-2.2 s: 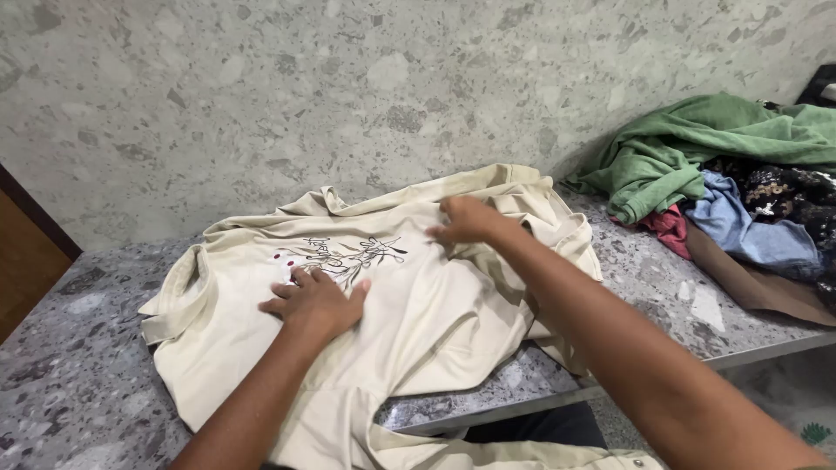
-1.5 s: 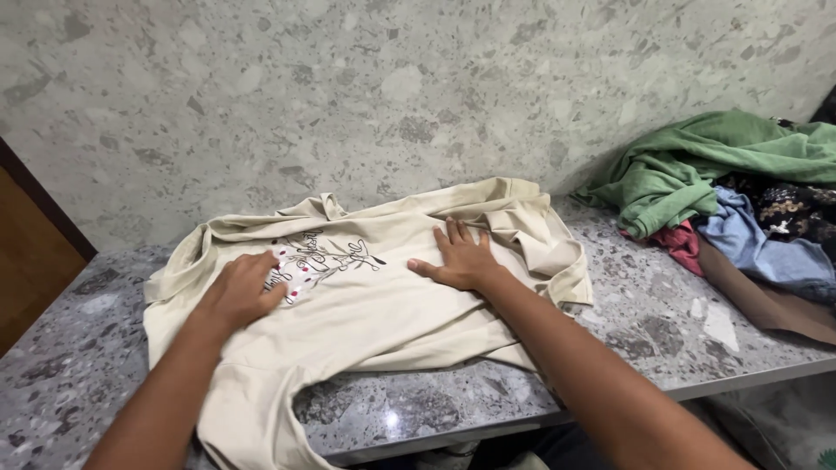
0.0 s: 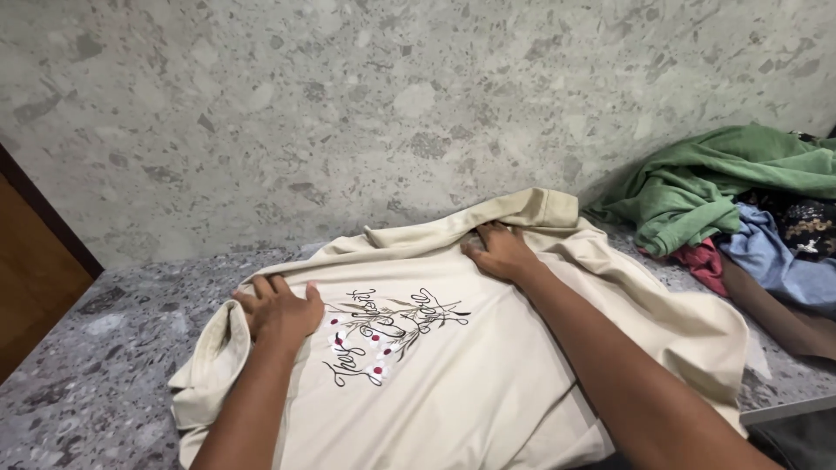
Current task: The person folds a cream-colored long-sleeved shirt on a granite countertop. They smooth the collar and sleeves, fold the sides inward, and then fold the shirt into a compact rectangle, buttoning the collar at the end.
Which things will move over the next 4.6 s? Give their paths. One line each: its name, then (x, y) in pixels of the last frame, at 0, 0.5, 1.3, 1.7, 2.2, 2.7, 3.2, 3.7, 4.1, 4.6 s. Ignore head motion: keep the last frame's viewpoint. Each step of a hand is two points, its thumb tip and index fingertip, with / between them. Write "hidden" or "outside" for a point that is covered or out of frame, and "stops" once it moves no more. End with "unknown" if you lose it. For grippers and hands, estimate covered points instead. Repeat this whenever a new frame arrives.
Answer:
cream long-sleeved shirt with floral embroidery: (457, 337) (467, 338) (463, 319) (465, 317) (470, 313) (459, 321) stops
left hand: (312, 285)/(269, 274) (452, 256)/(453, 255) (456, 259)/(445, 231) (449, 243)/(441, 224) (451, 241)/(450, 224) (396, 242)/(390, 233) (312, 236)/(300, 216) (284, 238)/(280, 229) (285, 266)/(282, 253) (268, 249)/(268, 227)
right hand: (460, 246)/(479, 216) (560, 234)/(554, 211) (537, 239)/(552, 214) (530, 219)/(545, 202) (514, 218)/(539, 197) (502, 223)/(512, 215) (493, 212)/(508, 195) (527, 184)/(529, 174) (504, 221)/(514, 205) (543, 197)/(534, 187)

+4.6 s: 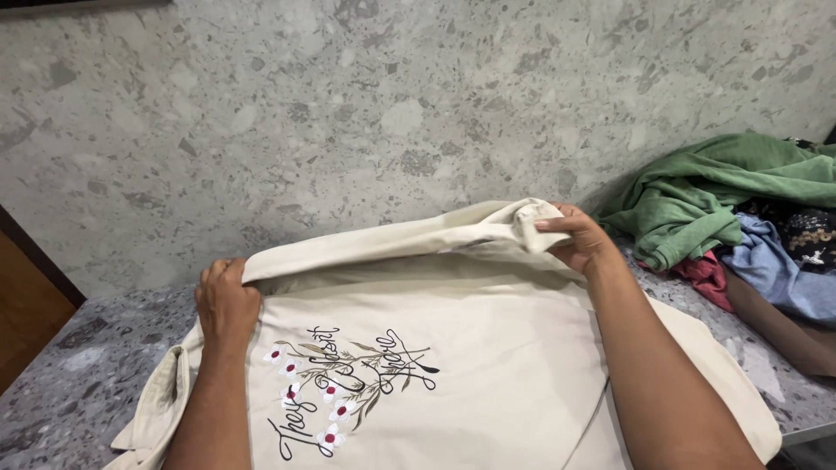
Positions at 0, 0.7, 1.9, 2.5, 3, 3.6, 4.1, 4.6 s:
left hand: (241, 284)/(242, 259) (231, 279)/(239, 256) (243, 309)/(274, 277) (277, 293)/(272, 296) (309, 290)/(289, 281) (311, 291)/(313, 251) (341, 272)/(338, 266) (323, 286)/(308, 267)
right hand: (538, 228)/(529, 215) (559, 213)/(549, 213) (568, 226)/(572, 223) (537, 237)/(535, 226) (474, 262)/(511, 231) (473, 253)/(522, 213) (438, 268)/(472, 234) (472, 257)/(524, 233)

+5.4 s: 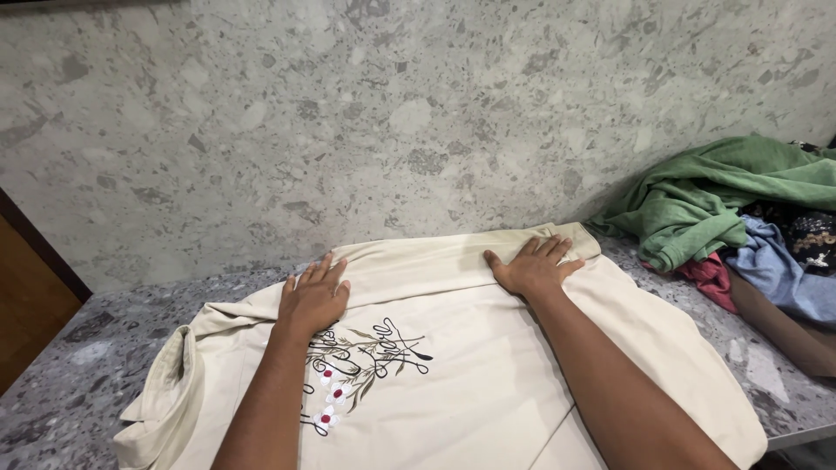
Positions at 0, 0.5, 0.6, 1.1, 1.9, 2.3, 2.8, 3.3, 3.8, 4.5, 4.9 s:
left hand: (345, 284)/(342, 259) (330, 278)/(318, 250) (328, 283)/(331, 260) (337, 297)/(345, 262) (349, 284)/(347, 261) (304, 264)/(304, 265) (245, 307)/(245, 292) (237, 298)/(235, 297) (240, 291)/(251, 283) (234, 290)/(245, 274) (234, 306)/(247, 290)
right hand: (487, 255)/(537, 236) (487, 256)/(538, 236) (486, 256)/(538, 237) (488, 258)/(540, 238) (490, 258)/(542, 237) (489, 257)/(544, 235) (372, 297)/(374, 265) (387, 290)/(376, 276) (432, 277)/(425, 274) (534, 241)/(522, 215) (554, 256)/(536, 237)

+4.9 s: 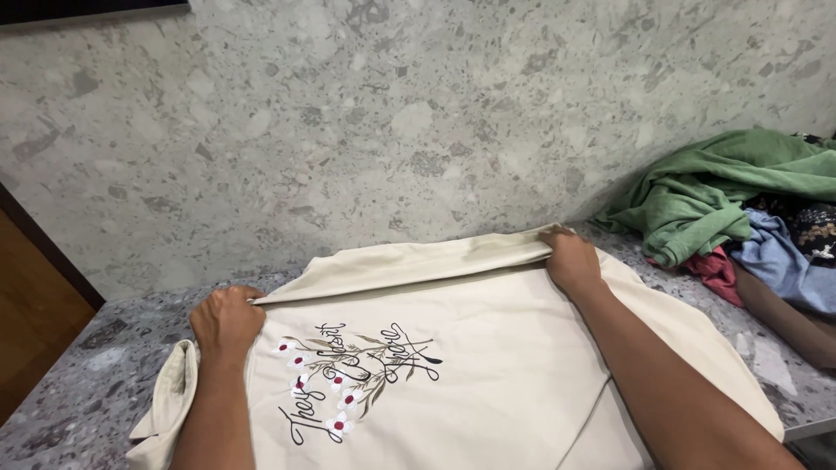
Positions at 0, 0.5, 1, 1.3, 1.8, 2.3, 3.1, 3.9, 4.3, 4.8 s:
cream long-sleeved shirt with floral embroidery: (447, 363) (449, 359) (449, 357) (451, 362) (454, 361) (451, 335) (478, 329) (471, 333) (481, 339) (484, 340)
left hand: (247, 309)/(259, 293) (313, 278)/(306, 262) (333, 295)/(308, 270) (335, 295)/(307, 272) (430, 268)/(438, 255) (580, 232)/(610, 223) (582, 215)/(585, 219) (604, 249)/(589, 223) (645, 265)/(626, 248) (646, 261)/(625, 232)
right hand: (557, 252)/(539, 234) (502, 244)/(512, 228) (495, 263)/(514, 233) (502, 257)/(513, 232) (597, 238)/(600, 234) (599, 236)/(604, 231) (611, 280)/(637, 276) (670, 334)/(671, 329) (683, 308)/(682, 317) (761, 429)/(729, 394)

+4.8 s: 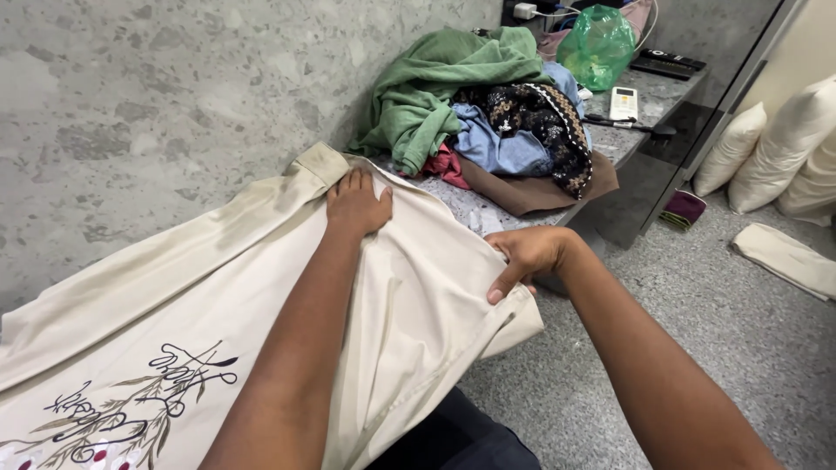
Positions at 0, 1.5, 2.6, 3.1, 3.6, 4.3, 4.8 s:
cream long-sleeved shirt with floral embroidery: (255, 346) (265, 398) (250, 427) (216, 446) (215, 449) (217, 457) (219, 457)
left hand: (388, 190)/(364, 167) (85, 409)/(58, 388) outside outside outside outside outside
right hand: (495, 302)/(473, 282) (253, 294)/(262, 261) outside outside outside outside outside

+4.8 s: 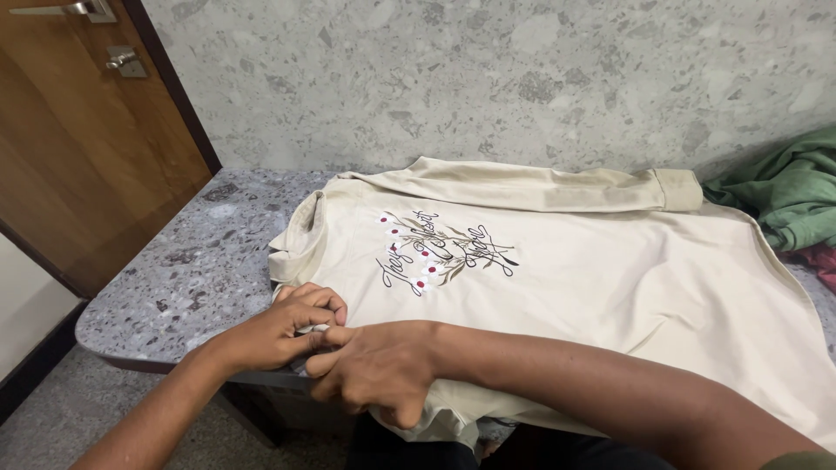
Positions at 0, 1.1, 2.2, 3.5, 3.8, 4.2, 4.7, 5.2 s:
left hand: (333, 344)/(336, 344) (328, 375)/(340, 330) (356, 376)/(339, 328) (364, 324)/(362, 322) (361, 323)/(366, 317) (363, 304)/(366, 323) (356, 334)/(364, 320) (378, 316)/(379, 317)
right hand: (412, 416)/(387, 400) (402, 442)/(386, 437) (361, 336)/(352, 330) (454, 398)/(391, 424) (454, 399)/(397, 421) (411, 335)/(384, 337) (428, 245)/(423, 250) (512, 257)/(496, 233)

